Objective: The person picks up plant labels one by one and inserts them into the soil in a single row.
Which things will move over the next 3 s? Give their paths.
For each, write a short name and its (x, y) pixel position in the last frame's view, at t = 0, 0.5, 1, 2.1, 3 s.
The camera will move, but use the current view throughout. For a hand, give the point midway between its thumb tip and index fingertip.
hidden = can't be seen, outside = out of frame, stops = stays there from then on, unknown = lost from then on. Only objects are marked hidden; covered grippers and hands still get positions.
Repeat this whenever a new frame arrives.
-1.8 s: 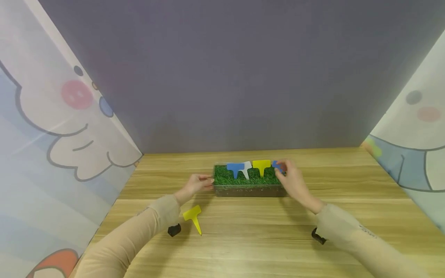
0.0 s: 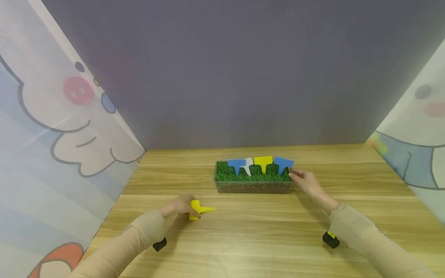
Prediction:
yellow plant label: (199, 209) (200, 195) (202, 174) (220, 164) (222, 167)
left hand: (195, 216) (196, 201) (197, 177) (216, 164) (219, 167)

